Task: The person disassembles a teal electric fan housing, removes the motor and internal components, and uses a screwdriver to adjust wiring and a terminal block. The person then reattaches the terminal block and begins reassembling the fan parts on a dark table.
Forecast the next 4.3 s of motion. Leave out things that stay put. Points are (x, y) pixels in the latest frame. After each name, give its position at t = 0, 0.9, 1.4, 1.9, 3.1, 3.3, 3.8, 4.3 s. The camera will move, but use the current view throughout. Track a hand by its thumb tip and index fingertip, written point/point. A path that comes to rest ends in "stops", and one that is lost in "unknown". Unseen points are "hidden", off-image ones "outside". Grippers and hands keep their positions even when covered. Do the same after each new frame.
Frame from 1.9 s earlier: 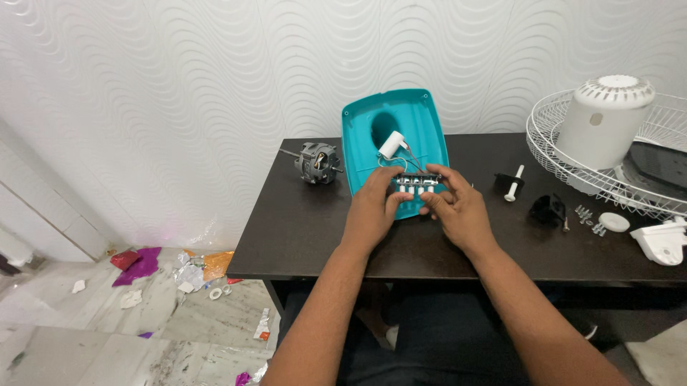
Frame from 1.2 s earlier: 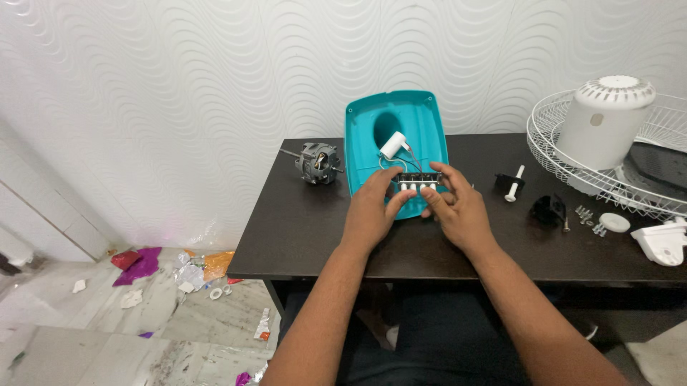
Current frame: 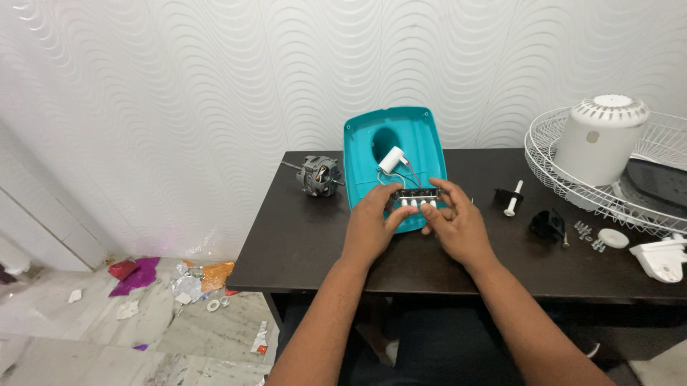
left hand: (416, 212)/(399, 188) (419, 212)/(401, 186) (416, 212)/(400, 189) (418, 209)/(403, 186) (396, 208)/(398, 179) (398, 208)/(397, 178) (422, 195)/(410, 174) (411, 193)/(409, 184)
right hand: (424, 207)/(432, 182) (436, 213)/(433, 183) (434, 213)/(432, 183) (425, 212)/(434, 187) (415, 215)/(426, 188) (415, 216)/(427, 190) (444, 211)/(452, 199) (433, 218)/(444, 198)

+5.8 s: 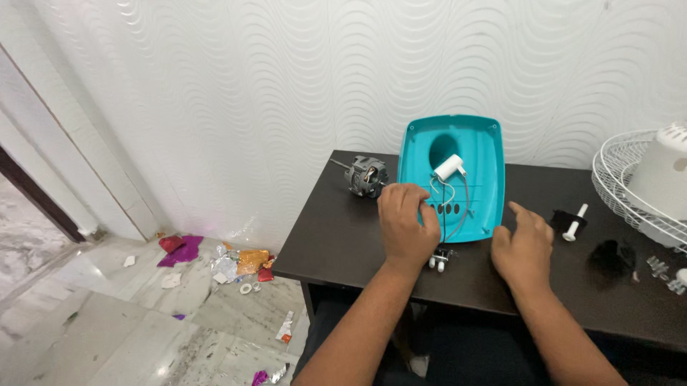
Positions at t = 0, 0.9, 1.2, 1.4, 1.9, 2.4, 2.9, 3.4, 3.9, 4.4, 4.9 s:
white cylindrical capacitor: (449, 167) (449, 167) (449, 167) (449, 167) (465, 158) (474, 169) (468, 170) (458, 170) stops
yellow-handled screwdriver: hidden (501, 235) (496, 236) (495, 233) (490, 239) (531, 201) (509, 212) (492, 196) (495, 206) (491, 209) (496, 215)
left hand: (423, 203)/(426, 196) (429, 209)/(432, 204) (430, 209)/(432, 202) (438, 209)/(440, 200) (452, 178)/(448, 151) (459, 185)/(458, 163) (459, 183)/(454, 164) (451, 179)/(444, 164) (451, 182)/(444, 168) stops
right hand: (499, 228)/(511, 205) (486, 236)/(494, 224) (482, 236)/(491, 226) (471, 241)/(509, 210) (485, 243)/(502, 210) (537, 209)/(547, 191) (500, 211)/(516, 208) (483, 198)/(501, 178) (484, 201)/(497, 197) (479, 204)/(490, 202) (481, 205)/(492, 203)

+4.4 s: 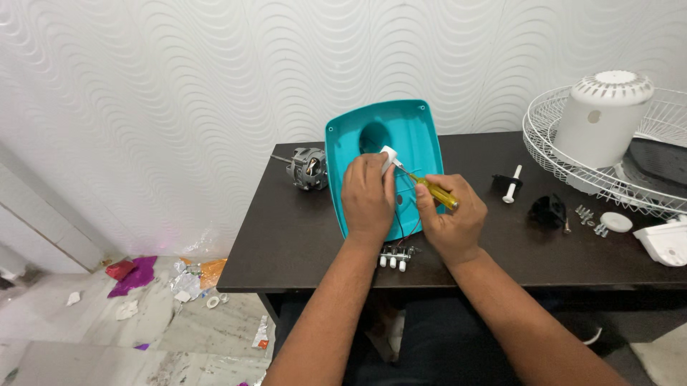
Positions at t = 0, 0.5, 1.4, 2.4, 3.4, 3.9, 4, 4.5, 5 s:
white cylindrical capacitor: (388, 158) (389, 158) (399, 158) (404, 161) (401, 162) (400, 161) (400, 160) (391, 163) (401, 163)
yellow-handled screwdriver: (430, 188) (436, 193) (444, 191) (445, 193) (441, 195) (438, 187) (437, 190) (439, 185) (444, 179)
left hand: (393, 167)/(385, 155) (393, 167)/(385, 151) (404, 171)/(395, 151) (406, 172)/(399, 154) (405, 173)/(398, 153) (404, 172)/(395, 152) (404, 172)/(395, 152) (402, 178)/(408, 154) (401, 173)/(400, 154)
right hand: (418, 184)/(429, 180) (421, 185)/(431, 181) (435, 184)/(435, 188) (438, 188)/(443, 189) (430, 195)/(433, 182) (426, 189)/(430, 176) (425, 193)/(425, 179) (429, 188)/(425, 179) (430, 177)/(439, 170)

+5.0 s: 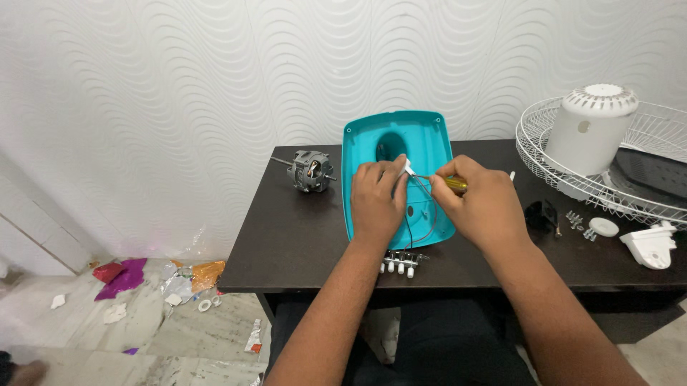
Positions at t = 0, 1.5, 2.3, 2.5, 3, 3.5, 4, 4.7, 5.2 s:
yellow-handled screwdriver: (447, 182) (439, 182) (438, 183) (434, 191) (437, 192) stops
left hand: (404, 177)/(403, 158) (412, 179)/(408, 166) stops
right hand: (433, 180)/(442, 174) (428, 183)/(433, 174) (425, 183)/(435, 175) (423, 192)/(422, 181) (423, 192)/(428, 181) (423, 185)/(439, 179) (422, 186)/(435, 183) (424, 194)/(423, 180) (425, 189)/(436, 184)

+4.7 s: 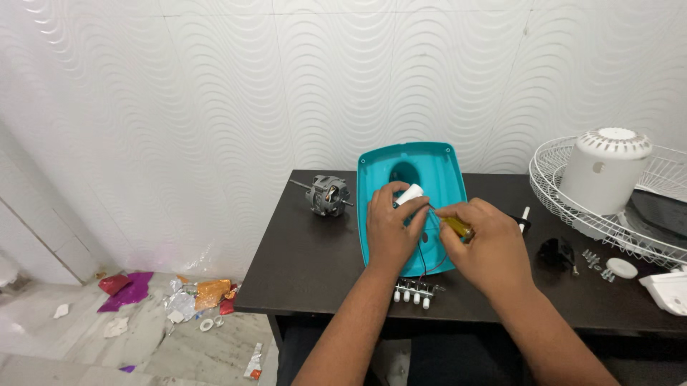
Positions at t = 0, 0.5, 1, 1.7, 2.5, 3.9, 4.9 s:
white cylindrical capacitor: (409, 195) (408, 194) (409, 195) (410, 195) (409, 196) hidden (450, 258)
yellow-handled screwdriver: (452, 222) (455, 225) (450, 224) (459, 221) (452, 222) (470, 237) (470, 244)
right hand: (441, 224)/(440, 210) (442, 219)/(452, 215) (433, 223)/(439, 208) (444, 216)/(451, 206) (442, 225)/(437, 211) (456, 256)/(464, 238) (486, 227)/(491, 219)

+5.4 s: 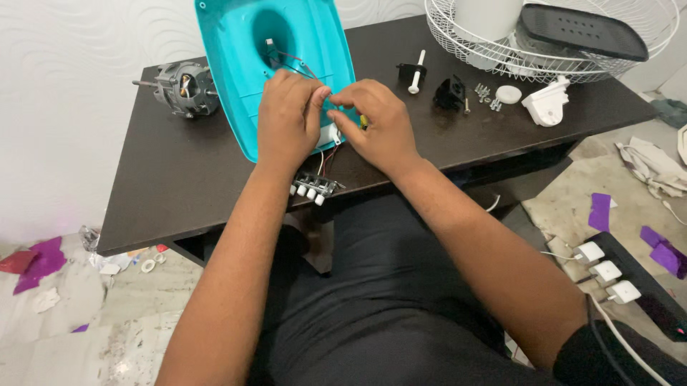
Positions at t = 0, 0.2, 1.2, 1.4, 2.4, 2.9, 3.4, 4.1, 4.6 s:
left hand: (328, 90)/(323, 95) (332, 97)/(327, 102) (273, 74)/(246, 42) (271, 83)/(221, 37) (272, 85)/(240, 48) stops
right hand: (330, 115)/(335, 102) (332, 108)/(335, 99) (491, 116)/(494, 113) (514, 131)/(522, 128) (520, 118)/(520, 110) (512, 118)/(518, 106) (515, 113)/(520, 109) (522, 100)/(530, 101) (517, 117)/(519, 112)

